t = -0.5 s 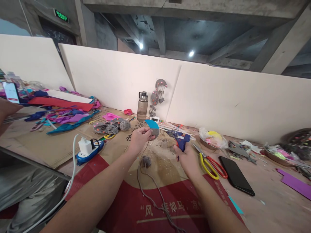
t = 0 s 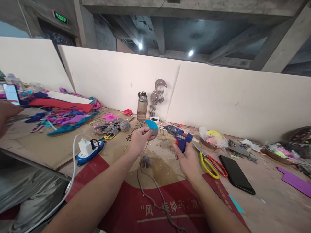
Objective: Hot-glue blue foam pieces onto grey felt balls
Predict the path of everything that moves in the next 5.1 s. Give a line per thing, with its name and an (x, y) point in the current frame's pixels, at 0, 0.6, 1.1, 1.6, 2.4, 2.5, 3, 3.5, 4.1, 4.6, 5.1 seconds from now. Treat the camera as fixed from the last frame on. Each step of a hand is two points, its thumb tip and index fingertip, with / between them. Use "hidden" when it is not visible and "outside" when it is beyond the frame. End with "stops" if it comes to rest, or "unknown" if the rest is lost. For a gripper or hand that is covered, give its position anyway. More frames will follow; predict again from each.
blue hot glue gun: hidden (175, 139) (175, 139) (177, 140) (187, 154) stops
blue foam crescent with grey yarn wrapping: (153, 127) (154, 128) (155, 128) (153, 128) (155, 130) (156, 130) (156, 132) (156, 133) stops
left hand: (153, 131)/(154, 132) (154, 131)/(154, 132) (154, 131)/(155, 132) (154, 131)/(152, 133) (153, 134)/(153, 132) (153, 133)/(154, 132) (156, 134)/(155, 135) stops

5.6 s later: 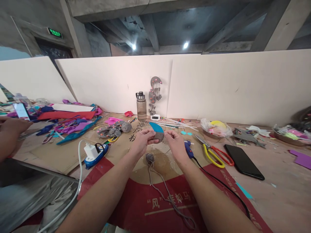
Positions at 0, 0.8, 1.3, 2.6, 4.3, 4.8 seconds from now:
blue hot glue gun: (188, 147) (188, 147) (188, 147) (188, 147) (188, 147) (176, 142)
blue foam crescent with grey yarn wrapping: (158, 131) (158, 132) (159, 131) (158, 132) (157, 131) (148, 124)
left hand: (156, 133)/(155, 134) (156, 133)/(156, 133) (157, 133)/(157, 134) (158, 133)/(156, 135) (156, 131)/(154, 132) (147, 126)/(147, 127)
right hand: (165, 133)/(164, 135) (164, 133)/(165, 136) (165, 135)/(167, 136) (163, 134)/(165, 137) (160, 136)/(158, 137) (177, 138)/(180, 137)

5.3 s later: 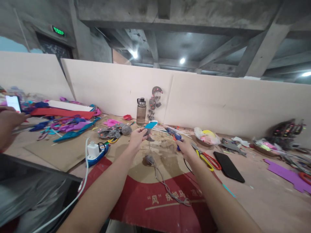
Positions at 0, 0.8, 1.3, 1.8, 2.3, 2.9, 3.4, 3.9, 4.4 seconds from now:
blue hot glue gun: (175, 135) (166, 137) (166, 139) (166, 139) (166, 138) stops
blue foam crescent with grey yarn wrapping: (150, 127) (153, 133) (153, 134) (153, 134) (153, 133) (152, 131) (153, 132) (153, 132) (152, 130)
left hand: (147, 129)/(147, 130) (153, 134)/(152, 136) (154, 135)/(152, 137) (154, 135)/(152, 136) (153, 134)/(152, 135) (151, 132)/(149, 133) (153, 134)/(151, 135) (153, 133)/(151, 135) (150, 131)/(148, 132)
right hand: (174, 141)/(174, 140) (164, 144)/(163, 143) (163, 145)/(162, 143) (163, 145)/(162, 142) (163, 145)/(163, 142) (164, 144)/(163, 142) (163, 145)/(162, 142) (164, 144)/(163, 142) (165, 144)/(165, 142)

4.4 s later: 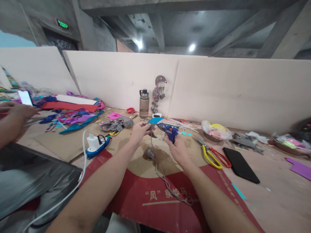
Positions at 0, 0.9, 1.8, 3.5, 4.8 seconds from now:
blue hot glue gun: (170, 131) (179, 145) stops
blue foam crescent with grey yarn wrapping: (154, 122) (155, 123) (158, 124) (160, 125) (155, 127)
left hand: (151, 124)/(150, 125) (153, 125)/(152, 125) (154, 124)/(152, 125) (155, 125)/(156, 126) (157, 129)/(157, 128)
right hand: (167, 138)/(167, 136) (153, 132)/(160, 128) (161, 129)/(161, 130) (163, 127)/(163, 130) (162, 130)/(162, 130)

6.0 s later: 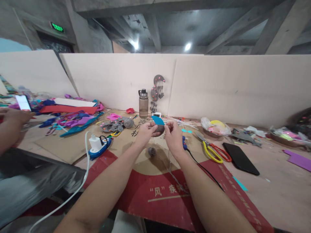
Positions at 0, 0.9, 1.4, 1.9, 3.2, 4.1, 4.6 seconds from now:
blue hot glue gun: (184, 141) (184, 141) (184, 141) hidden (172, 128) (170, 129) (170, 129)
blue foam crescent with grey yarn wrapping: (159, 125) (139, 117) (140, 117) (152, 122) (155, 124) stops
left hand: (159, 126)/(156, 126) (139, 118)/(137, 120) (141, 119)/(140, 120) (154, 122)/(150, 125) (156, 125)/(153, 128) stops
right hand: (167, 126)/(167, 125) (154, 146)/(153, 151) (180, 140)/(180, 145) unknown

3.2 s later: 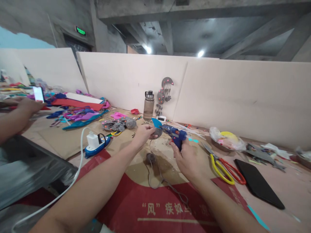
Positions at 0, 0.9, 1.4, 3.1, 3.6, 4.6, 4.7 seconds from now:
blue hot glue gun: (176, 135) (173, 136) (173, 136) (181, 135) (179, 145) hidden hidden
blue foam crescent with grey yarn wrapping: (157, 127) (158, 127) (158, 127) (155, 123) (161, 125) (165, 131) (165, 131)
left hand: (159, 129)/(156, 132) (159, 129)/(158, 132) (159, 129)/(157, 131) (155, 125)/(152, 129) (158, 129)/(160, 130) (165, 133)/(162, 134) (165, 134)/(162, 135)
right hand: (173, 142)/(174, 140) (172, 144)/(173, 139) (172, 144)/(173, 140) (177, 141)/(177, 139) (181, 142)/(184, 142) (172, 135)/(172, 137) (172, 135)/(173, 136)

